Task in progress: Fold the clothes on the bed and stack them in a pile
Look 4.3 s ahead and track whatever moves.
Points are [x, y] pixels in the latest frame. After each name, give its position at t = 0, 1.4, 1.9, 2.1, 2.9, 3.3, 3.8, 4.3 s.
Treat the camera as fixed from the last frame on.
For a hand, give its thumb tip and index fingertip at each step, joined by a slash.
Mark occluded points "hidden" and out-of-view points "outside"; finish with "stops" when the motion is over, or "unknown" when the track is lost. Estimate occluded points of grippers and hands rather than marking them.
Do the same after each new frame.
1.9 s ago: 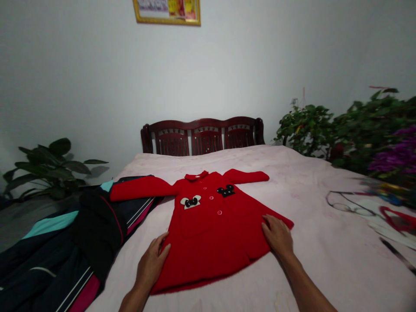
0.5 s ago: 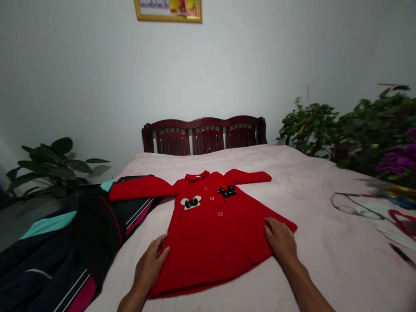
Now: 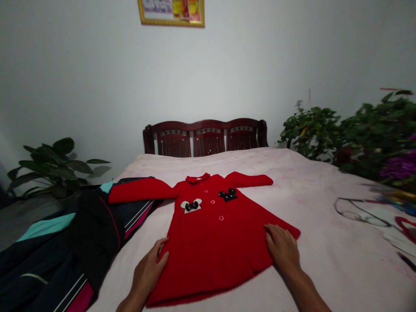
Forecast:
red child's coat: [215, 231] [215, 231] [211, 224] [212, 224] [214, 219] [215, 217] [217, 213] [217, 213]
left hand: [166, 251]/[167, 240] [203, 181]/[201, 178] [205, 179]/[206, 177] [207, 178]/[209, 177] unknown
right hand: [269, 233]/[265, 227] [226, 219]/[221, 212] [225, 219]/[221, 213] [225, 220]/[221, 213] [225, 219]/[221, 213] stops

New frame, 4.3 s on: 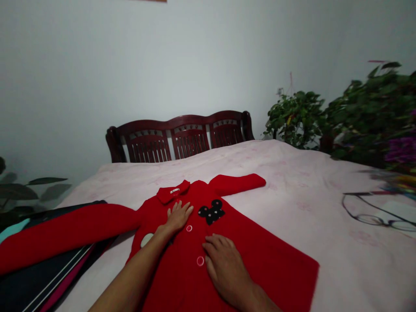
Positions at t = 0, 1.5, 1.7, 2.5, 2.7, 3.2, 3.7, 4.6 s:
red child's coat: [195, 245] hidden [197, 245] [191, 248] [188, 250] [189, 251] [194, 249] [196, 268]
left hand: [192, 207]/[189, 202] [174, 298]/[179, 261] [174, 298]/[179, 260] [154, 275]/[158, 251] [89, 260]/[81, 256] [72, 214]/[52, 212] [168, 232]/[169, 220] outside

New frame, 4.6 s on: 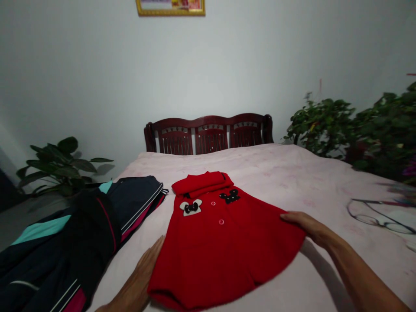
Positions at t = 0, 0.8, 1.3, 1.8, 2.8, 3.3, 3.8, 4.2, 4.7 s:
red child's coat: [216, 231] [214, 225] [214, 174] [203, 235] [206, 215] [208, 216] [204, 210] [206, 226] [204, 223]
left hand: [160, 265]/[166, 240] [180, 263]/[197, 251] [171, 169]/[173, 164] [159, 240]/[164, 228] [174, 204]/[173, 206] [179, 199]/[180, 200] unknown
right hand: [279, 213]/[277, 220] [259, 247]/[243, 232] [256, 170]/[251, 159] [244, 235]/[233, 229] [230, 190]/[234, 191] [230, 193]/[231, 195] [240, 206]/[243, 194] [256, 220]/[251, 217] [246, 209]/[242, 200]

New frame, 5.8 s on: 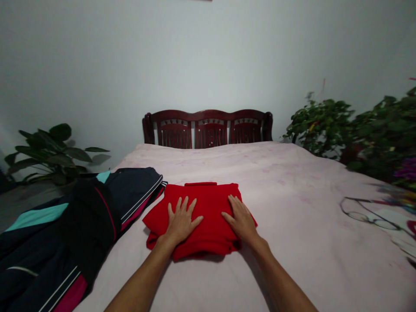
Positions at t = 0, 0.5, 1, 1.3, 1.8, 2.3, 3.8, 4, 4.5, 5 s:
right hand: [224, 211]/[229, 197] [227, 209]/[225, 207] [231, 200]/[230, 203] [223, 197]/[222, 200] [216, 233]/[213, 238] [213, 238]/[216, 245] [218, 235]/[217, 239] [218, 239]/[217, 242] [216, 237]/[215, 242] [222, 236]/[223, 251]

